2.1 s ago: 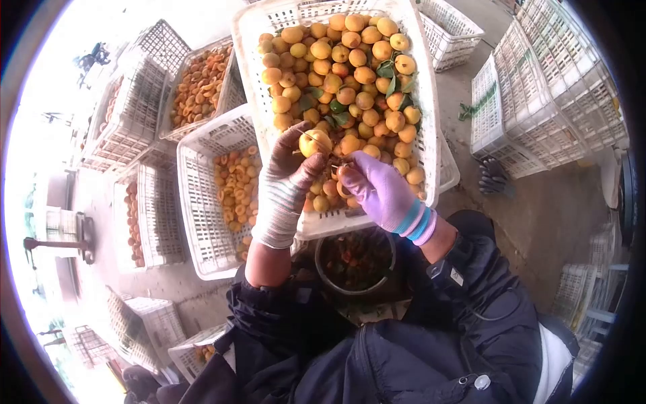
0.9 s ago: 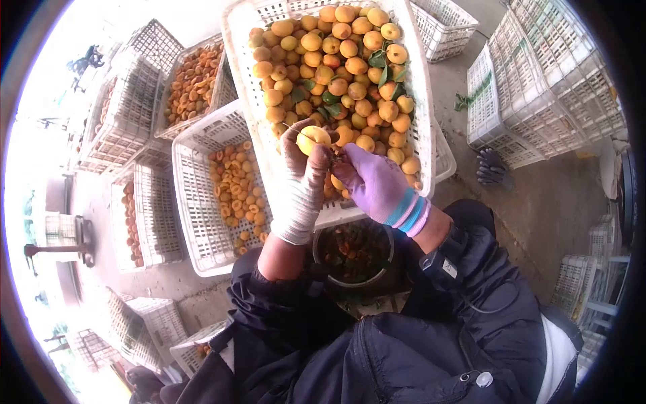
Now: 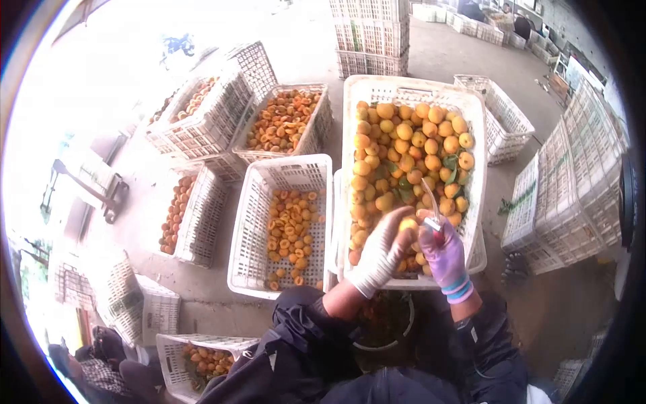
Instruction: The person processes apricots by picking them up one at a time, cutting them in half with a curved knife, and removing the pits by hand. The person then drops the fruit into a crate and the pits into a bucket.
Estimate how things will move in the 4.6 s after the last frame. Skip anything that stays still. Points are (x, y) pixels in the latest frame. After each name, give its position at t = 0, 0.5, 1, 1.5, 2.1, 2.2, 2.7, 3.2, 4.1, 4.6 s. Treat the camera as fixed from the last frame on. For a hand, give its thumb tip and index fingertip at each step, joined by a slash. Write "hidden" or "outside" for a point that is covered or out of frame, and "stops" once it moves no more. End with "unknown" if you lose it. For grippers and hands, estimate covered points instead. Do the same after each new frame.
curved knife: (433, 212) (419, 242) (441, 206) (435, 211) (438, 211) (442, 206) (415, 211) (457, 204) (411, 229) (407, 231)
apricot: (409, 226) (410, 236) (409, 231) (416, 229) (418, 231) (417, 232) (396, 247) hidden hidden hidden
left hand: (414, 226)/(410, 205) (425, 252)/(426, 226) (389, 202)/(419, 204) (420, 221)/(425, 227) (413, 224)/(421, 227) (420, 234)/(419, 234) (403, 217)/(409, 218) (384, 252)/(402, 233) (393, 209)/(390, 192) (393, 210)/(393, 197)
right hand: (423, 227)/(424, 212) (410, 240)/(418, 228) (441, 215)/(425, 208) (423, 230)/(419, 220) (419, 226)/(416, 216) (427, 221)/(423, 213) (412, 226)/(404, 215) (454, 210)/(438, 215) (412, 234)/(417, 236) (407, 239)/(415, 238)

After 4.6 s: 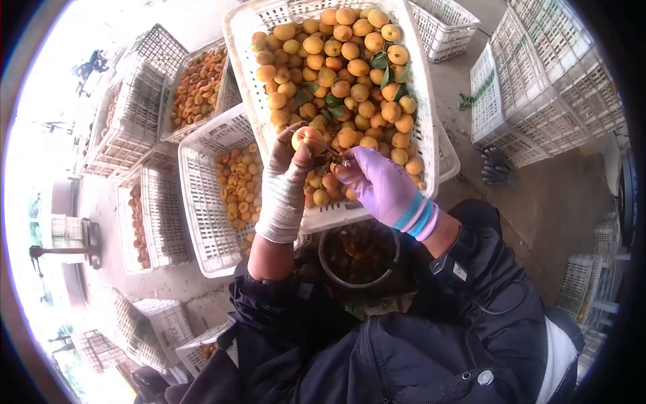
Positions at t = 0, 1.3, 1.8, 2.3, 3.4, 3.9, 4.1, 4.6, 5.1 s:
curved knife: (338, 157) (334, 164) (337, 161) (335, 173) (336, 184) (362, 117) (352, 130) (349, 135) (378, 111)
apricot: (308, 141) (310, 149) (318, 148) (299, 146) (332, 173) (335, 157) (339, 159) (342, 167) (356, 145)
left hand: (306, 138)/(308, 122) (292, 139)/(319, 126) (325, 146)/(315, 126) (287, 143)/(310, 127) (318, 152)/(340, 147) (310, 139)/(334, 144) (319, 144)/(344, 154) (332, 139)/(361, 155) (362, 163)/(366, 172)
right hand: (340, 167)/(352, 161) (345, 175)/(351, 162) (340, 170)/(350, 164) (347, 176)/(353, 167) (331, 182)/(332, 158) (357, 138)/(338, 128) (342, 164)/(339, 128) (342, 164)/(345, 136) (368, 125)/(349, 122)

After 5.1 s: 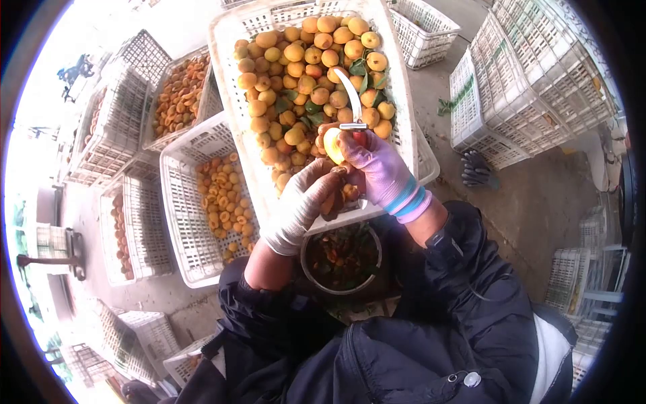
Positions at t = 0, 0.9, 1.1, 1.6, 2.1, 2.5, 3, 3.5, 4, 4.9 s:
curved knife: (355, 115) (368, 115) (372, 116) (376, 115) (311, 155) (305, 160) (313, 168) (313, 166) (304, 173) (290, 186)
apricot: hidden hidden hidden (314, 166) (284, 152) (285, 152) (293, 155) (292, 154) (277, 156) (257, 165)
left hand: (340, 167)/(345, 176) (293, 187)/(290, 166) (315, 193)/(305, 176) (323, 166)/(314, 152) (292, 157)/(279, 132) (298, 158)/(277, 128) (298, 155)/(286, 134) (299, 153)/(293, 132) (269, 148)/(277, 133) (225, 156)/(260, 142)
right hand: (346, 129)/(328, 128) (358, 133)/(348, 131) (364, 129)/(353, 131) (371, 128)/(357, 130) (320, 166)/(324, 166) (315, 172)/(320, 173) (314, 178)/(323, 171) (319, 179)/(325, 170) (314, 185)/(318, 172) (315, 195)/(321, 185)

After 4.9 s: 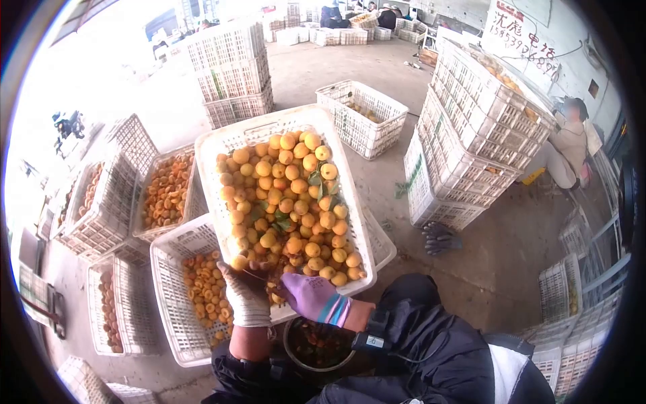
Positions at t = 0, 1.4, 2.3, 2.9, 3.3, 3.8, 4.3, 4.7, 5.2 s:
curved knife: (268, 280) (284, 289) (301, 237) (291, 250) (293, 254) (299, 246) (295, 243) (314, 228) (321, 224)
apricot: (240, 264) (282, 281) (287, 262) (283, 266) (287, 273) (290, 267) (280, 276) (219, 281) hidden
left hand: (215, 256)/(242, 246) (273, 261)/(291, 257) (267, 256)/(285, 263) (273, 259)/(282, 246) (286, 270)/(292, 245) (279, 258)/(295, 249) (263, 250)/(285, 252) (230, 271)/(215, 257) (290, 288)/(278, 281)
right hand: (287, 286)/(291, 278) (281, 283)/(284, 272) (294, 254)/(283, 247) (290, 273)/(288, 253) (285, 275)/(286, 260) (288, 266)/(286, 257) (287, 265)/(284, 244) (305, 244)/(302, 241) (316, 238)/(311, 238)

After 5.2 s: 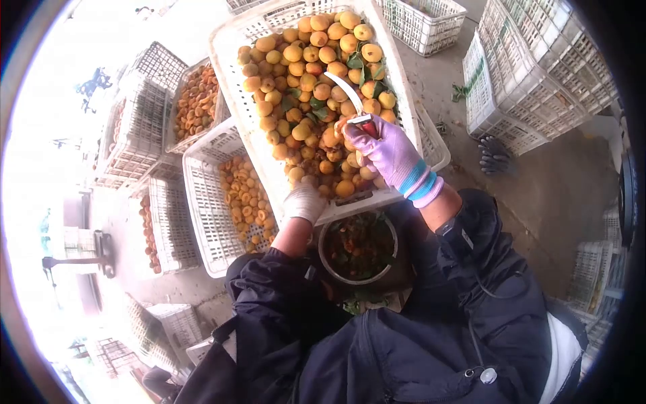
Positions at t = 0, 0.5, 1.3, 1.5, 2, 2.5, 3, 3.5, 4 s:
curved knife: (356, 108) (334, 129) (309, 152) (307, 161) (312, 164) (309, 164) (310, 170) (312, 134) (305, 162)
apricot: hidden (307, 163) (282, 151) (285, 153) (292, 156) (285, 156) (280, 154) (293, 161) (300, 172)
left hand: (326, 188)/(313, 180) (297, 154)/(303, 138) (285, 154)/(277, 131) (290, 156)/(278, 134) (292, 156)/(284, 132) (292, 154)/(281, 133) (264, 150)/(295, 137) (287, 156)/(290, 136) (278, 148)/(311, 139)
right hand: (349, 126)/(344, 126) (327, 143)/(322, 148) (310, 166)/(320, 158) (311, 171)/(320, 162) (315, 171)/(322, 163) (313, 175)/(324, 166) (319, 174)/(324, 164) (308, 157)/(307, 133) (295, 174)/(293, 148)

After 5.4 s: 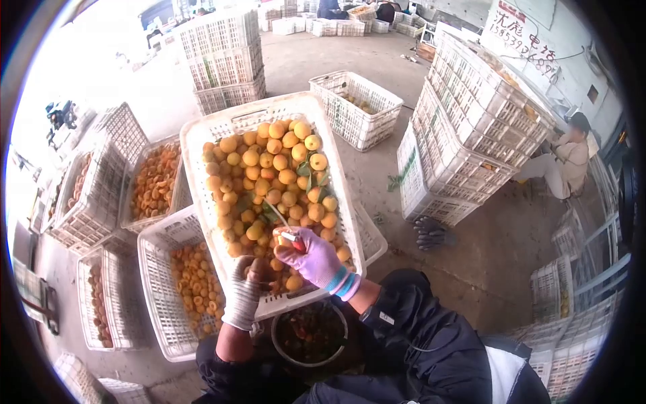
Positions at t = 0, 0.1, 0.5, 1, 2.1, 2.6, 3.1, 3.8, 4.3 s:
curved knife: (286, 227) (278, 249) (276, 232) (306, 212) (256, 262) (262, 265) (260, 265) (270, 268) (263, 266)
apricot: (271, 257) (262, 271) (200, 274) hidden hidden hidden hidden hidden hidden
apricot: hidden hidden hidden hidden (236, 252) (240, 254) (240, 256) (213, 254) (261, 266)
left hand: (259, 256)/(262, 256) (254, 257)/(264, 254) (203, 270)/(195, 262) (304, 285)/(293, 269) (241, 254)/(231, 235) (229, 250)/(234, 232) (223, 251)/(237, 236) (193, 250)/(226, 237) (251, 260)/(260, 241)
right hand: (281, 246)/(282, 227) (271, 264)/(271, 238) (274, 259)/(270, 240) (301, 224)/(296, 227) (259, 266)/(269, 265) (262, 271)/(273, 266) (264, 274)/(272, 266) (273, 277)/(283, 267) (264, 273)/(262, 252)

